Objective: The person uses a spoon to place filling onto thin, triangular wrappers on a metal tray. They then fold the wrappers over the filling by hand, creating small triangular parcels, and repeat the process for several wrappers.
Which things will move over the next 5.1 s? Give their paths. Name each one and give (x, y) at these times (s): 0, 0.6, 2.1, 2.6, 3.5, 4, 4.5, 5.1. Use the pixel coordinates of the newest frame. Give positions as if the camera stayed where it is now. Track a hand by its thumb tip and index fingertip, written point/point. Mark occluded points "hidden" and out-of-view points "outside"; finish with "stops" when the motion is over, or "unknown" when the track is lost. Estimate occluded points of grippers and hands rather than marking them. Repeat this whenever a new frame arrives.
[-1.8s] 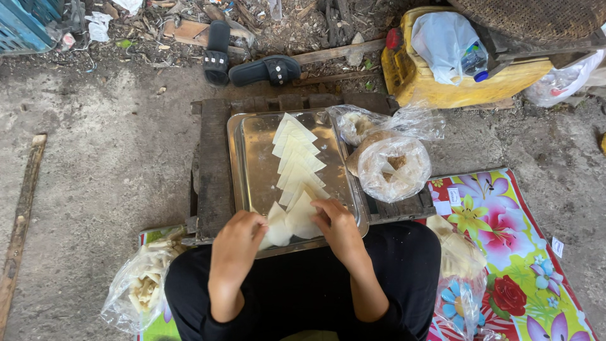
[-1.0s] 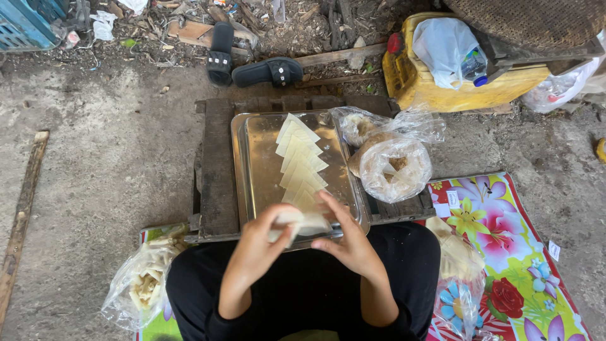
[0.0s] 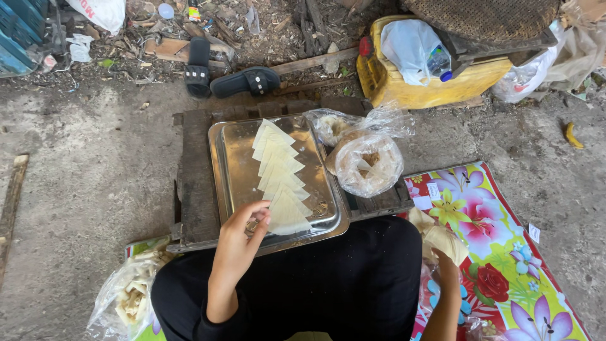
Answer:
left hand: (270, 218)/(267, 202) (275, 216)/(273, 204) (265, 215)/(263, 202) (266, 213)/(265, 201) (276, 164)/(261, 142) (275, 161)/(264, 139) stops
right hand: (421, 253)/(435, 239) (369, 138)/(349, 126) (346, 133)/(339, 133) (342, 134)/(330, 129) (298, 134)/(281, 130) (292, 140)/(272, 126) (289, 130)/(273, 117) (334, 119)/(333, 118)

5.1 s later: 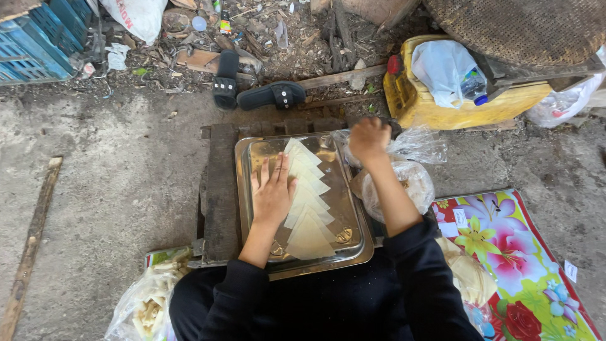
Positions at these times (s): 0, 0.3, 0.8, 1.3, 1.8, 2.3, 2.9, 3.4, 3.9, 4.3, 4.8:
left hand: (296, 180)/(284, 155) (294, 180)/(286, 158) (288, 187)/(286, 170) (291, 189)/(291, 175) (292, 189)/(292, 176) (291, 190)/(288, 171) (293, 209)/(288, 193) (304, 217)/(290, 195) stops
right hand: (357, 140)/(356, 138) (374, 151)/(376, 147) (370, 152)/(369, 149) (325, 182)/(300, 159) (323, 173)/(305, 148) (357, 156)/(353, 148) (365, 162)/(349, 163) (327, 199)/(304, 173) (328, 194)/(304, 177) (334, 182)/(318, 158) (370, 160)/(366, 158)

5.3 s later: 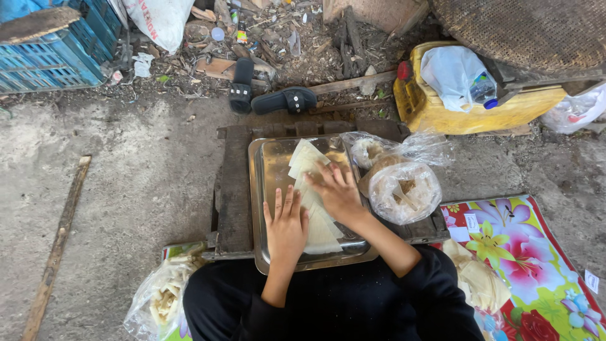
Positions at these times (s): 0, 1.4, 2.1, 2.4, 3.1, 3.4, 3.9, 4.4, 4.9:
left hand: (305, 210)/(297, 193) (291, 222)/(294, 213) (313, 235)/(296, 210) stops
right hand: (333, 194)/(306, 173) (376, 157)/(368, 151) (339, 223)/(317, 201) (343, 217)/(318, 195) (330, 216)/(306, 204) (331, 222)/(311, 201) (312, 225)/(309, 198) (323, 199)/(314, 182) (315, 196)/(309, 176)

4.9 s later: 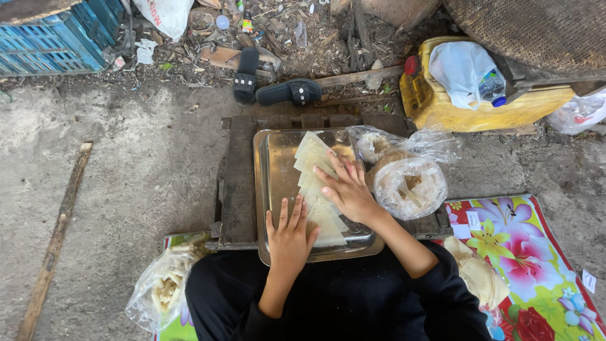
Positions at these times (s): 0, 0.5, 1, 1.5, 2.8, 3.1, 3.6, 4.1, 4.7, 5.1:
white plastic spoon: (408, 190) (408, 190) (408, 190) (408, 190) (401, 204) (338, 228) (336, 228) (422, 197) (410, 186) (410, 186)
left hand: (319, 227)/(304, 203) (320, 227)/(304, 202) (319, 227)/(304, 203) (319, 227)/(304, 199) (311, 242)/(307, 231) (309, 242)/(307, 237) (305, 238)/(304, 236) (316, 235)/(317, 232) (318, 239)/(321, 232) (317, 239)/(321, 228)
right hand: (321, 189)/(315, 168) (331, 210)/(328, 189) (328, 204)/(324, 187) (416, 212)/(436, 198) (427, 220)/(420, 218) (368, 236)/(363, 231) (367, 238)/(363, 235) (441, 216)/(437, 216) (410, 211)/(415, 205) (341, 246)/(348, 232)

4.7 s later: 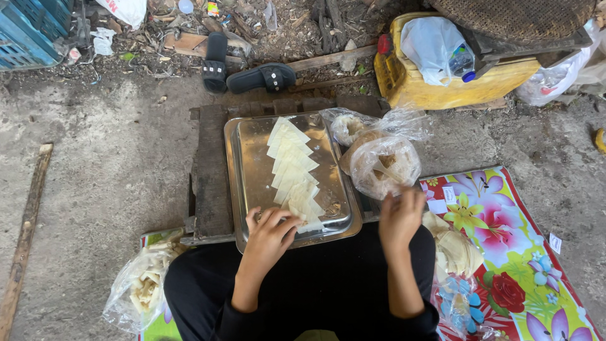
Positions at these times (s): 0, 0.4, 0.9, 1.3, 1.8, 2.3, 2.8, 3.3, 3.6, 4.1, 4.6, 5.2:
thin triangular wrapper: (301, 209) (305, 214) (301, 206) (299, 201) (300, 197) (299, 194) (297, 192) (297, 189) stops
left hand: (297, 230)/(300, 222) (296, 230)/(299, 218) (298, 226)/(298, 220) (298, 210)/(295, 205) (298, 214)/(296, 209) (297, 212)/(296, 206) (298, 211)/(296, 203) (298, 209)/(296, 204) (298, 208)/(295, 200) (296, 205)/(294, 199) (294, 203)/(293, 194) (295, 199)/(295, 181)
right hand: (386, 194)/(391, 187) (322, 234)/(327, 220) (304, 236)/(305, 213) (305, 212)/(306, 203) (305, 211)/(309, 207) (305, 209)/(308, 206) (303, 208)/(304, 203) (303, 209)/(301, 203) (305, 206)/(302, 201) (301, 205)/(301, 199) (304, 202)/(301, 195) (310, 186)/(309, 171)

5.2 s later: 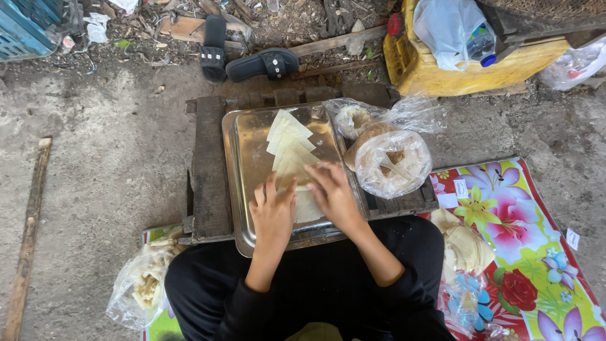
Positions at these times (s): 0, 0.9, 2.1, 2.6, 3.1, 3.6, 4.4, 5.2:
white plastic spoon: (391, 167) (391, 167) (398, 169) (404, 168) (402, 168) (326, 207) (318, 205) (361, 186)
left hand: (295, 199)/(295, 180) (155, 272)/(147, 267) (285, 228)/(278, 212) (285, 221)/(282, 210) (284, 218)/(281, 207) (288, 218)/(286, 207) (291, 216)/(285, 202) (293, 218)/(295, 206)
right hand: (310, 186)/(309, 170) (382, 178)/(400, 160) (412, 183)/(417, 175) (413, 178)/(412, 172) (432, 184)/(424, 181) (357, 216)/(350, 212) (349, 220)/(345, 214) (390, 206)/(386, 200)

